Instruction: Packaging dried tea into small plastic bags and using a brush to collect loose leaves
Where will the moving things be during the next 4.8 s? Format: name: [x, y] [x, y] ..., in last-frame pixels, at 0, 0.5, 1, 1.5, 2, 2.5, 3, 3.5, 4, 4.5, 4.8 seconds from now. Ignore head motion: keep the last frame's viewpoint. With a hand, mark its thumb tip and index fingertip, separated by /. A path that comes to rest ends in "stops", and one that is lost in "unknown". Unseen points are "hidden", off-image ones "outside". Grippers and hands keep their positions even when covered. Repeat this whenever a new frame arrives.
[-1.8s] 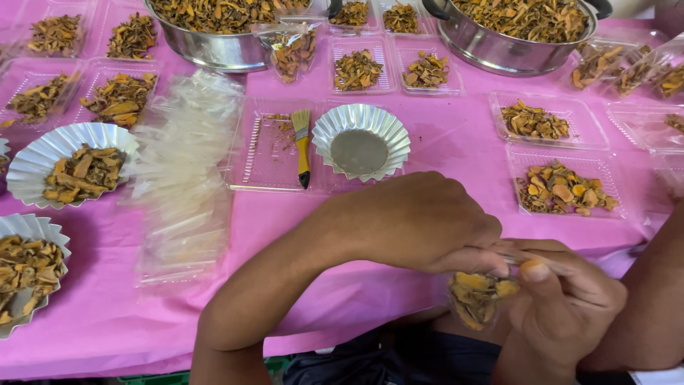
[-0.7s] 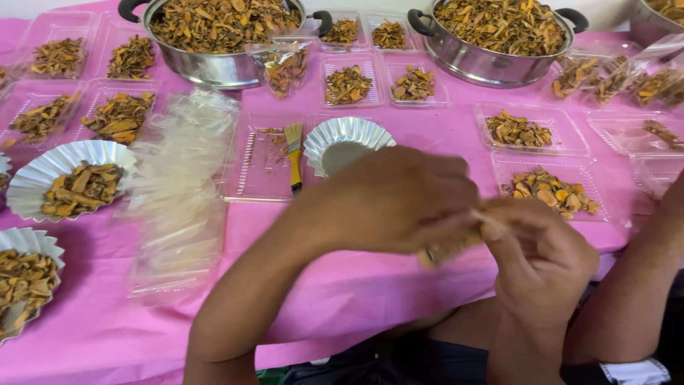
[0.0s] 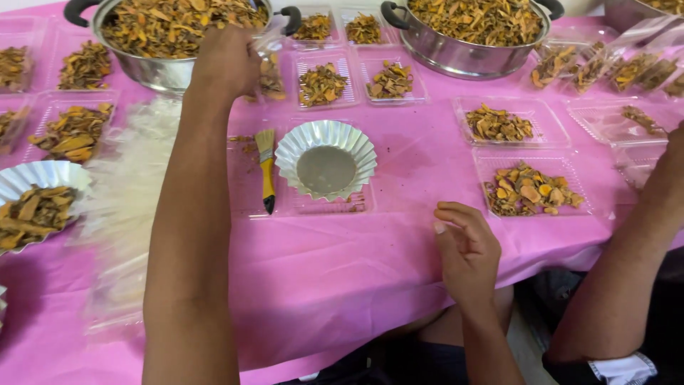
small plastic bag of dried tea: [264, 51] [258, 57] [251, 63] [245, 69] stops
yellow-handled brush: [267, 170] [267, 170] [267, 170] [267, 170] [268, 155] [251, 135] [262, 117] [270, 113] [284, 129] [289, 134] [295, 159]
empty fluted metal tin: [326, 160] [326, 160] [326, 160] [326, 160] [326, 160] [327, 157] [319, 113] [324, 107] [318, 102] stops
left hand: [243, 55]/[249, 64] [255, 50]/[254, 46] [260, 50]/[257, 53] [265, 47]/[250, 33] [287, 198]/[264, 186] [249, 164]/[234, 151] [238, 174]/[237, 134] [258, 159]/[248, 127] [255, 179]/[260, 149] [264, 183]/[274, 156] [280, 195]/[286, 179]
right hand: [440, 224]/[437, 215] [434, 226]/[429, 221] [431, 225]/[426, 222] [432, 225]/[428, 220] [378, 159]/[387, 153] [370, 136]/[368, 140] [369, 80]/[368, 88] [377, 89]/[378, 100] [378, 82]/[377, 89] [380, 88]/[377, 96] [378, 88]/[377, 95]

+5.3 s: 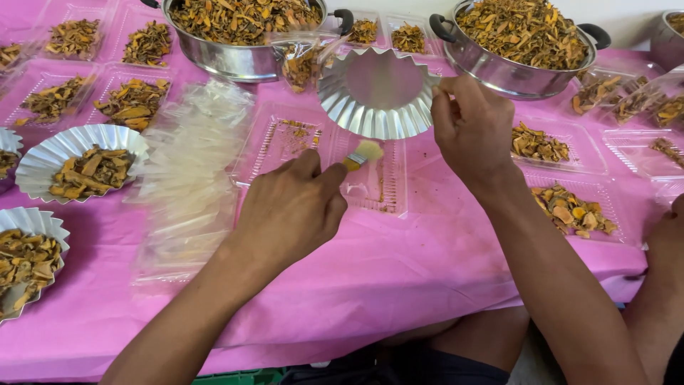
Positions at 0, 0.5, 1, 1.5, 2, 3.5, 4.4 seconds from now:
yellow-handled brush: [351, 164] [326, 133] [330, 144] [327, 133] [327, 148] [373, 129] [345, 120]
empty fluted metal tin: [379, 93] [381, 96] [379, 97] [383, 108] [385, 118] [365, 108] [394, 107]
left hand: [333, 191]/[338, 179] [308, 172]/[318, 148] [304, 180]/[316, 164] [309, 165]/[316, 153] [315, 181]/[317, 175] [345, 168]/[356, 137] [332, 163]/[337, 145]
right hand: [439, 89]/[440, 96] [436, 90]/[438, 97] [437, 91]/[438, 102] [437, 94]/[436, 100] [438, 104]/[435, 110] [423, 102]/[427, 114] [454, 103]/[456, 109]

